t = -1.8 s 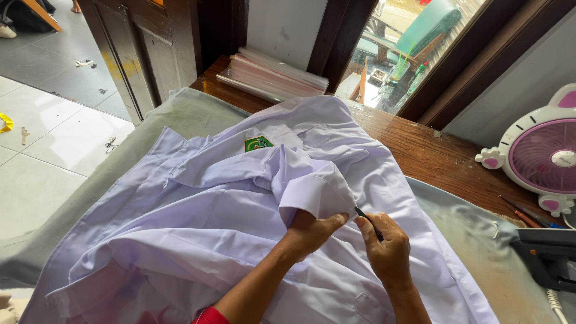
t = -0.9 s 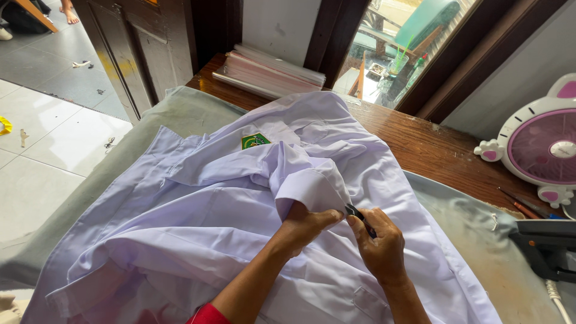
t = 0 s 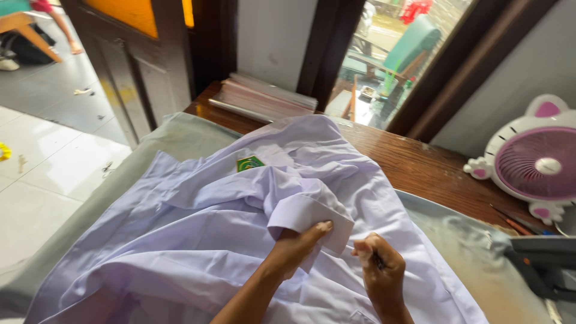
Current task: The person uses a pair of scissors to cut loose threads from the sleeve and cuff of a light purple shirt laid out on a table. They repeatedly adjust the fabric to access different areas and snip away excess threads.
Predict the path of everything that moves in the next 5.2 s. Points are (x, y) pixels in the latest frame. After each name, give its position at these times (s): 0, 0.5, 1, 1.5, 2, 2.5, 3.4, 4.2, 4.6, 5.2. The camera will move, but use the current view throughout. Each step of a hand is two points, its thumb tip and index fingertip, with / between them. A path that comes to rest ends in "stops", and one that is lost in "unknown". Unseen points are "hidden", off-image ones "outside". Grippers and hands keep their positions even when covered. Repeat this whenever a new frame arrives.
light purple shirt: (259, 234) (261, 239) (255, 237) (243, 251) (253, 245) (252, 254) stops
small black thread scissors: (377, 260) (360, 260) (338, 288) (333, 279) (309, 273) (323, 253) (315, 261) (314, 263) (336, 249) (358, 282)
left hand: (330, 226)/(332, 223) (328, 221)/(344, 224) (289, 253)/(292, 248) (280, 260)/(282, 249) (295, 263)/(283, 239) (282, 255)/(275, 238) (289, 261)/(285, 244) (283, 254)/(283, 242) (279, 252)/(281, 235) (271, 244)/(285, 238)
right hand: (360, 243)/(357, 252) (341, 252)/(352, 243) (315, 280)/(319, 294) (311, 273)/(315, 246) (315, 260)/(305, 255) (316, 260)/(316, 246) (310, 259)/(309, 253) (310, 261)/(310, 256) (321, 249)/(321, 256) (332, 272)/(334, 298)

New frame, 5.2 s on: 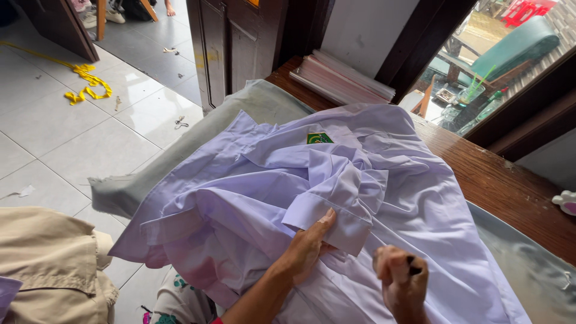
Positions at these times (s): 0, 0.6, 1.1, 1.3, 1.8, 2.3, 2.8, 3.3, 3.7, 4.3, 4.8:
small black thread scissors: (411, 265) (390, 252) (367, 244) (369, 245) (380, 248) (396, 254) (400, 236) (413, 222) (426, 231) (427, 230) (413, 222)
left hand: (331, 210)/(341, 210) (336, 214)/(340, 213) (329, 215)/(335, 217) (334, 218)/(341, 220) (342, 219)/(346, 216) (342, 219)/(346, 209) (362, 252)/(366, 247) (369, 186)/(372, 213) (358, 174)/(370, 197) (350, 176)/(357, 180) (357, 188)/(361, 186)
right hand: (387, 248)/(381, 274) (363, 246)/(361, 260) (360, 246)/(365, 235) (363, 248)/(366, 235) (360, 248)/(369, 234) (375, 238)/(374, 241) (376, 228)/(383, 239) (396, 213)/(391, 210) (402, 225)/(398, 224) (416, 216)/(419, 222) (397, 219)/(406, 217)

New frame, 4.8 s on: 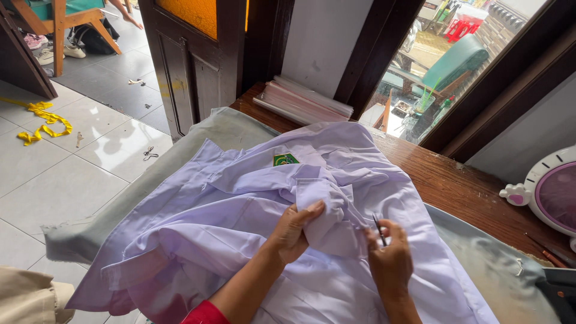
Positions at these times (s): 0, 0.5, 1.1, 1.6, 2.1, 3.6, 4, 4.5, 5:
small black thread scissors: (381, 232) (384, 246) (358, 243) (364, 233) (370, 239) (375, 251) (378, 233) (371, 231) (367, 310)
left hand: (324, 206)/(328, 204) (351, 234)/(360, 234) (335, 209)/(340, 210) (339, 213)/(345, 217) (340, 213)/(346, 218) (345, 223)/(353, 222) (336, 209)/(342, 203) (341, 214)/(346, 213) (339, 213)/(339, 195)
right hand: (366, 231)/(375, 228) (367, 234)/(368, 231) (350, 248)/(350, 237) (359, 235)/(365, 227) (354, 237)/(362, 223) (363, 240)/(360, 239) (372, 236)/(375, 222) (367, 234)/(368, 229) (367, 305)/(349, 314)

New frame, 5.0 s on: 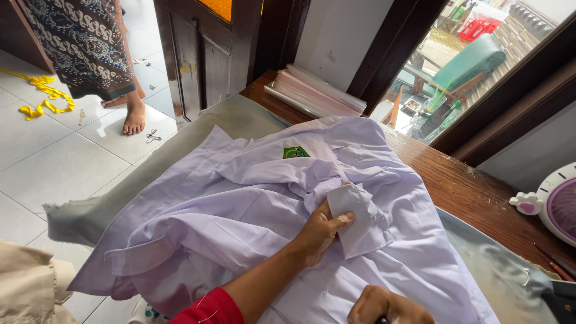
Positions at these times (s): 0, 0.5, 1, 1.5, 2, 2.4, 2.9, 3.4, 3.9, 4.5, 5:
small black thread scissors: (383, 319) (366, 250) (373, 282) (384, 244) (373, 239) (377, 239) (380, 269) (396, 259) (393, 261) (381, 239) (383, 238)
left hand: (353, 213)/(353, 193) (353, 213)/(357, 211) (347, 207)/(353, 199) (359, 225)/(356, 229) (347, 206)/(349, 205) (351, 211)/(352, 209) (352, 224)/(357, 211) (369, 241)/(382, 234) (367, 240)/(380, 230) (356, 230)/(362, 222) (357, 230)/(364, 224)
right hand: (384, 315)/(362, 321) (354, 246)/(362, 265) (345, 271)/(355, 291) (363, 242)/(362, 254) (366, 241)/(371, 235) (373, 240)/(375, 232) (361, 258)/(359, 276) (381, 242)/(394, 232) (380, 241)/(383, 238) (375, 241)/(379, 233) (378, 238)/(376, 234)

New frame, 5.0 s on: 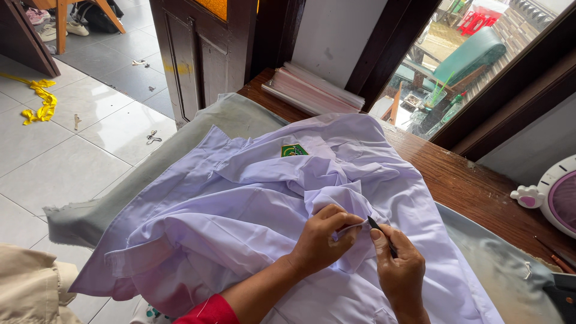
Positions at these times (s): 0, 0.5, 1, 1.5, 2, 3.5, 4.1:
small black thread scissors: (381, 234) (377, 235) (417, 235) (387, 263) (386, 300) (391, 238) (387, 243)
left hand: (354, 227)/(361, 221) (357, 223)/(366, 221) (347, 214)/(357, 215) (343, 203)/(355, 208) (332, 194)/(341, 195) (305, 181)/(324, 172) (353, 213)/(358, 216)
right hand: (375, 234)/(374, 230) (372, 235)/(375, 229) (396, 226)/(393, 225) (358, 251)/(369, 233) (354, 283)/(366, 305) (371, 236)/(380, 236) (364, 236)/(371, 240)

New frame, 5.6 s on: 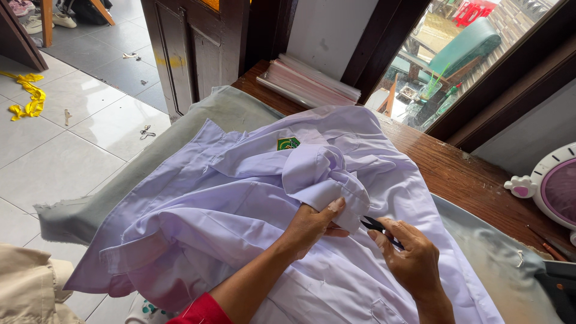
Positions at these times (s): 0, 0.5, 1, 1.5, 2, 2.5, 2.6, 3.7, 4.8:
small black thread scissors: (381, 230) (377, 233) (377, 232) (369, 238) (381, 238) (387, 243) (385, 243) (379, 228) (407, 238)
left hand: (342, 201)/(345, 196) (345, 205)/(351, 204) (346, 206)/(352, 203) (347, 206)/(352, 201) (350, 212)/(353, 206) (352, 215)/(352, 207) (354, 218)/(353, 209) (349, 214)/(354, 207) (347, 209)/(347, 198)
right hand: (373, 234)/(375, 222) (368, 236)/(370, 224) (369, 235)/(371, 225) (354, 242)/(357, 245) (366, 229)/(369, 223) (367, 233)/(371, 224) (367, 234)/(369, 231) (376, 232)/(372, 226) (383, 239)/(378, 244)

